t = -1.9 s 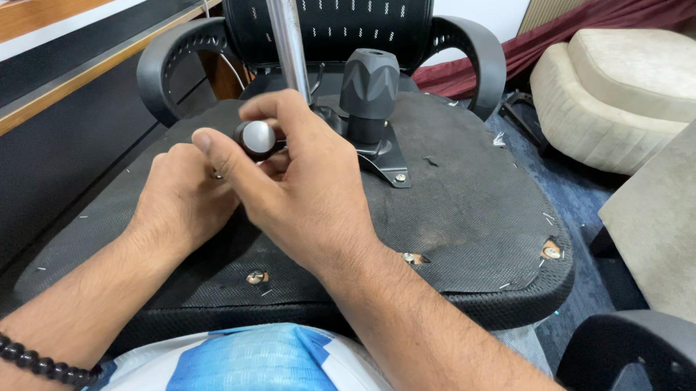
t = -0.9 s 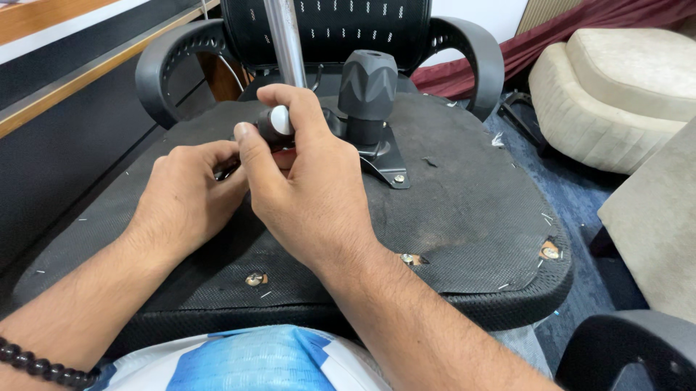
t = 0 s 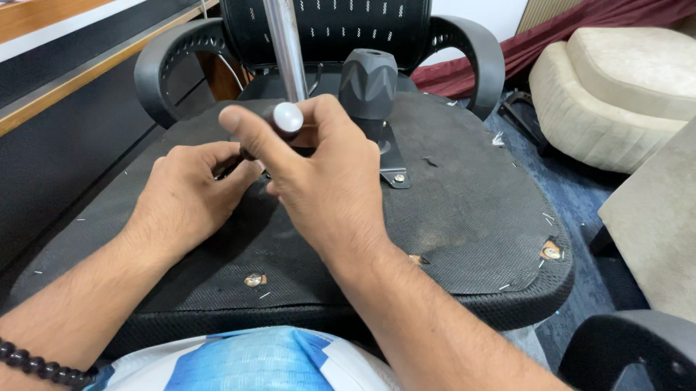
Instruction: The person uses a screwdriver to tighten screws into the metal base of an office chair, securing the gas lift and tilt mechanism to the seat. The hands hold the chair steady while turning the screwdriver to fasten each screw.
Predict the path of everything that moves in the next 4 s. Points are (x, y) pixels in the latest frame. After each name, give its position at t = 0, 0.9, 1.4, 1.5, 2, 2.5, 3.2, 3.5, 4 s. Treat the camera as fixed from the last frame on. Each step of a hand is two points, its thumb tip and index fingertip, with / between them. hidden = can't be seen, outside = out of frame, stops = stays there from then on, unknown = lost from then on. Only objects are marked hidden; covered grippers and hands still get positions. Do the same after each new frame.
red and black screwdriver with silver cap: (276, 127) (253, 134) (231, 156) (230, 156) (233, 162) (219, 166) (239, 158) (260, 137) (264, 134)
left hand: (258, 166)/(252, 171) (249, 175)/(243, 171) (258, 175)/(250, 176) (257, 177)/(245, 177) (260, 188)/(252, 180) (249, 189)/(244, 198) (259, 179)/(246, 182) (256, 176)/(245, 174) (263, 170)/(252, 171)
right hand: (235, 121)/(275, 132) (214, 143)/(242, 122) (197, 177)/(232, 135) (202, 177)/(235, 137) (208, 177)/(243, 144) (196, 191)/(204, 131) (199, 165)/(251, 149) (225, 143)/(267, 134) (243, 147)/(261, 109)

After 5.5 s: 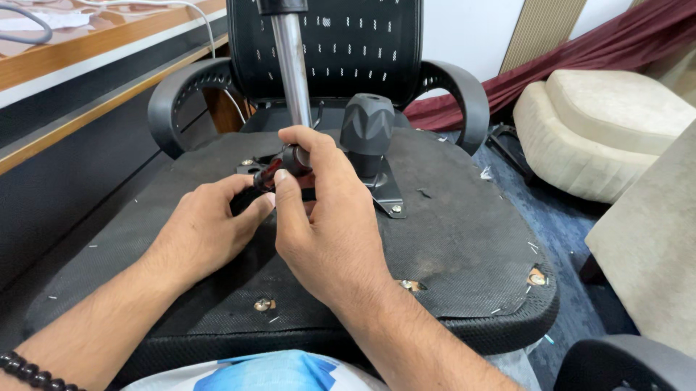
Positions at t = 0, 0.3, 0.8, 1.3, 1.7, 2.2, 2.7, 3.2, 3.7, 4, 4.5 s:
right hand: (281, 177)/(286, 135) (275, 165)/(302, 143) (264, 182)/(280, 138) (265, 175)/(279, 140) (261, 172)/(278, 130) (264, 182)/(284, 134) (266, 173)/(290, 152) (267, 177)/(295, 158) (272, 183)/(292, 145) (261, 182)/(289, 143) (237, 181)/(279, 160)

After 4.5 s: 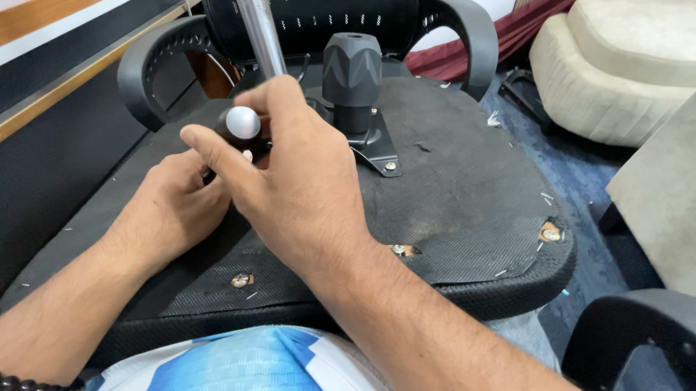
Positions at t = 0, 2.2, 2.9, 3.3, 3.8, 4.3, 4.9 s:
red and black screwdriver with silver cap: (238, 128) hidden hidden hidden hidden (204, 51) (208, 100)
left hand: (247, 170)/(234, 174) (213, 160)/(215, 174) (215, 144)/(177, 141) (218, 146)/(177, 142) (212, 146)/(166, 130) (224, 165)/(186, 136) (222, 165)/(219, 169)

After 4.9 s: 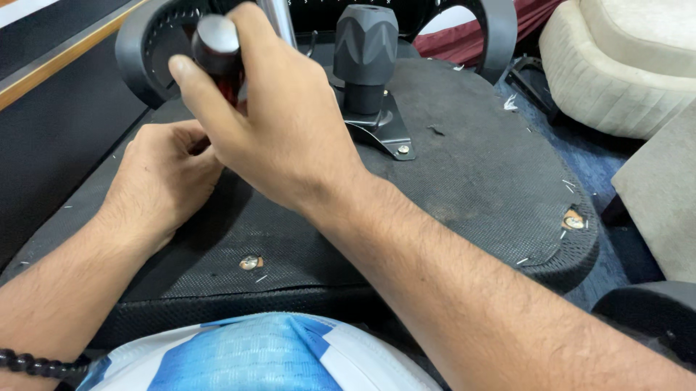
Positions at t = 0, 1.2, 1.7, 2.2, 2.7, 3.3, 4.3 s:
red and black screwdriver with silver cap: (220, 71) (221, 117) (229, 90) (261, 79) (233, 107) (272, 91) (372, 88)
left hand: (229, 146)/(225, 152) (233, 154)/(220, 167) (232, 154)/(227, 158) (236, 153)/(230, 149) (243, 165)/(232, 156) (261, 170)/(245, 176) (202, 160)/(196, 110)
right hand: (180, 64)/(210, 42) (172, 135)/(218, 95) (191, 96)/(239, 75) (218, 74)/(234, 21) (171, 112)/(215, 72) (198, 58)/(246, 88) (293, 35)/(327, 74)

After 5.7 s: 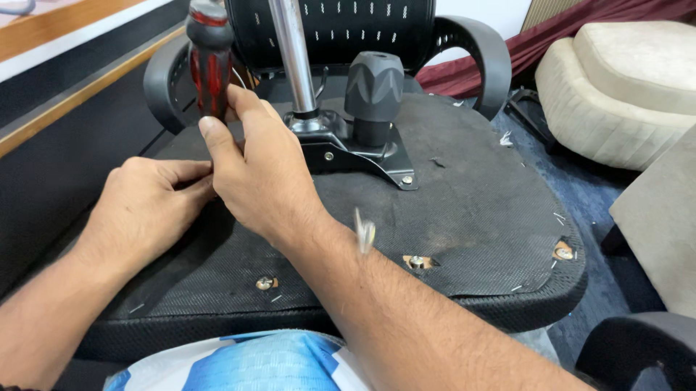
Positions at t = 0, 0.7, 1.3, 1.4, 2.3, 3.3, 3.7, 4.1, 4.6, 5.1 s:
red and black screwdriver with silver cap: (211, 71) (218, 103) (221, 93) (224, 96) (440, 65) (388, 127) (363, 150) (362, 158) (367, 158) (362, 164)
long silver screw: (349, 174) (349, 174) (349, 174) (349, 174) (342, 175) (309, 178) (304, 177) (299, 176) hidden hidden
left hand: (221, 181)/(216, 173) (211, 184)/(211, 183) (218, 189)/(215, 186) (219, 188)/(217, 187) (345, 187)/(329, 187) (306, 194)/(299, 177) (308, 186)/(310, 178) (291, 184)/(293, 172) (316, 190)/(313, 185) (318, 186)/(322, 185)
right hand: (207, 123)/(219, 93) (194, 139)/(213, 125) (195, 132)/(217, 130) (195, 134)/(217, 130) (386, 79)/(404, 94) (338, 150)/(338, 146) (324, 165)/(330, 156) (321, 172)/(326, 159) (321, 171)/(326, 163) (313, 172)/(321, 164)

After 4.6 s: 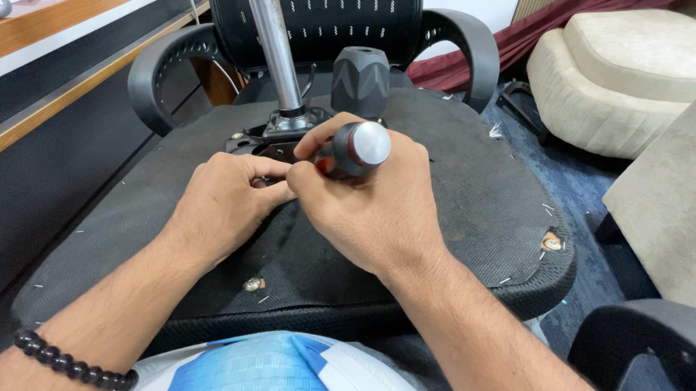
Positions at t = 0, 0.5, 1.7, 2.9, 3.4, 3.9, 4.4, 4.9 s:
red and black screwdriver with silver cap: (349, 153) (344, 160) (332, 189) (304, 228) (310, 215) (314, 189) (308, 196) (282, 221)
left hand: (302, 187)/(300, 182) (304, 183)/(308, 182) (283, 177)/(289, 169) (288, 177)/(288, 178) (305, 175)/(290, 185) (280, 183)/(292, 174) (294, 193)/(298, 190) (291, 196)/(293, 169)
right hand: (303, 168)/(309, 160) (295, 169)/(303, 161) (293, 195)/(296, 168) (300, 242)/(273, 212) (287, 227)/(273, 197) (269, 196)/(283, 178) (254, 201)/(273, 169) (241, 253)/(282, 207)

